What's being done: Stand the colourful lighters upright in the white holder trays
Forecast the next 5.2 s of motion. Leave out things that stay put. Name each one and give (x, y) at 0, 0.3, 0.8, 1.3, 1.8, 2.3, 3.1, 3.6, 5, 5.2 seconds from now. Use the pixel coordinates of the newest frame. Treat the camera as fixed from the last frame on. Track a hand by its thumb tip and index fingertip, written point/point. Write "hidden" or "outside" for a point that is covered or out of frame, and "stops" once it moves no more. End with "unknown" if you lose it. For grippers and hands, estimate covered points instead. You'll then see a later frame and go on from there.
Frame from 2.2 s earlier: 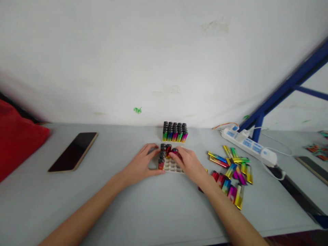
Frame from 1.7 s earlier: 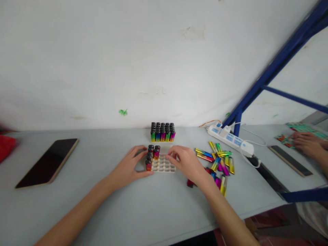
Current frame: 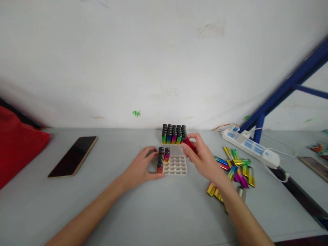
white holder tray: (173, 165) (171, 162) (171, 161) (168, 165) (165, 166) (167, 161) (169, 160) (170, 160) stops
red and gold lighter: (190, 145) (183, 150) (183, 149) (169, 156) (165, 156) stops
green and gold lighter: (242, 162) (242, 162) (242, 162) (242, 162) (242, 162) (242, 162) (242, 162) (245, 158) (194, 148) (186, 145)
left hand: (164, 176)/(161, 157) (163, 171)/(160, 154) (163, 170)/(160, 153) (164, 170)/(161, 154) (161, 168)/(158, 153) (161, 167)/(157, 152) (160, 168)/(156, 153) (162, 167)/(159, 152) stops
right hand: (181, 144)/(183, 144) (172, 143)/(181, 157) (175, 144)/(178, 154) (164, 157)/(166, 160) (160, 160)/(164, 156) (167, 160)/(175, 161) (246, 160)/(238, 154) (237, 158)/(239, 158) (181, 141)/(190, 153) (175, 142)/(182, 152)

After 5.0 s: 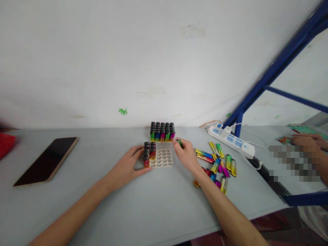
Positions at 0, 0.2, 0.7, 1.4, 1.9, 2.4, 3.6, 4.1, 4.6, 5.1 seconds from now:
white holder tray: (160, 159) (161, 158) (158, 163) (160, 157) (161, 157) (161, 161) (156, 166) (159, 156) stops
green and gold lighter: (180, 143) (171, 141) (157, 154) (151, 156) stops
green and gold lighter: (219, 150) (219, 150) (219, 150) (217, 143) (215, 138) (163, 150) (154, 159) (151, 163) stops
gold lighter: (234, 167) (234, 167) (234, 167) (234, 167) (234, 167) (234, 167) (234, 167) (232, 166) (231, 165) (185, 133)
right hand: (169, 138)/(177, 150) (162, 140)/(170, 149) (152, 157)/(159, 160) (209, 150)/(209, 150) (207, 138)/(207, 141) (159, 135)/(167, 154) (147, 163)/(153, 163) (224, 157)/(222, 158) (228, 159)/(227, 159) (179, 128)/(183, 142)

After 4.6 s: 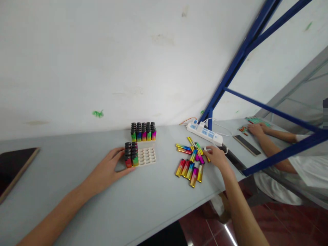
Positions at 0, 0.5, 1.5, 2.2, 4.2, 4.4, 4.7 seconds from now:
white holder tray: (143, 157) (144, 159) (143, 167) stops
gold lighter: (207, 154) (162, 130) (141, 150) (137, 150) stops
gold lighter: (191, 142) (191, 142) (191, 142) hidden (149, 151) (150, 150) (152, 149)
left hand: (134, 167)/(130, 154) (135, 168)/(131, 154) (132, 175)/(131, 156) stops
right hand: (204, 150)/(204, 150) (158, 126)/(163, 139) (140, 149)/(148, 156) (181, 141)/(180, 140) (145, 140)/(151, 157) unknown

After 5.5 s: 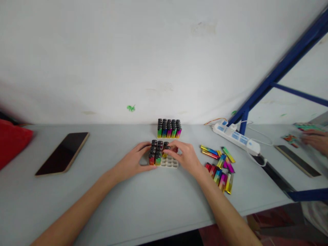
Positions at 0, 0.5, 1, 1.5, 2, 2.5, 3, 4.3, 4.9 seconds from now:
blue and gold lighter: (209, 150) (209, 150) (209, 150) (209, 149) (188, 136) (179, 145) (179, 140) (166, 153) (165, 152)
right hand: (161, 152)/(164, 151) (162, 147)/(167, 149) (166, 149)/(174, 157) (211, 151)/(211, 151) (188, 123)/(186, 132) (168, 139)/(178, 153) (172, 139)/(173, 147) (167, 152)/(173, 158) (215, 155)/(217, 152)

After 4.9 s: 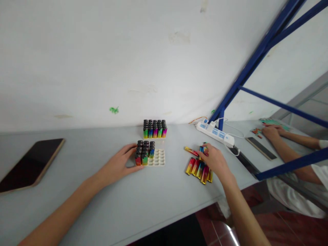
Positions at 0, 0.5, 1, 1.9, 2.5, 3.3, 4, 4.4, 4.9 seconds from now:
blue and gold lighter: (202, 150) (174, 133) (159, 140) (163, 140) (152, 152) stops
right hand: (199, 151)/(200, 148) (170, 132)/(170, 132) (153, 134)/(160, 148) (155, 136)/(160, 145) (147, 155)/(151, 152) (144, 159)/(151, 151) (150, 158)/(152, 154) (147, 159)/(153, 160) (151, 159)/(158, 160)

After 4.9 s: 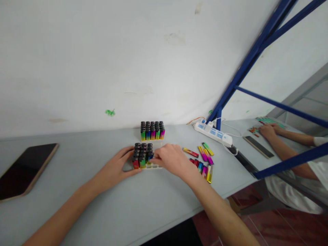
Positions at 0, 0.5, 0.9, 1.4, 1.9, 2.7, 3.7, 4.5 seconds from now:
white holder tray: (152, 165) (156, 162) (156, 163) (156, 159) (154, 160) (156, 163) (155, 159) (155, 157)
red and gold lighter: (191, 152) (190, 152) (170, 139) (163, 136) (161, 147) (152, 157) (150, 159) (150, 159)
right hand: (150, 162)/(157, 163) (190, 153)/(192, 154) (169, 140)/(171, 140) (159, 130)/(160, 138) (155, 134)/(161, 152) (145, 153)/(150, 156) (148, 155)/(163, 162) (192, 150)/(191, 151)

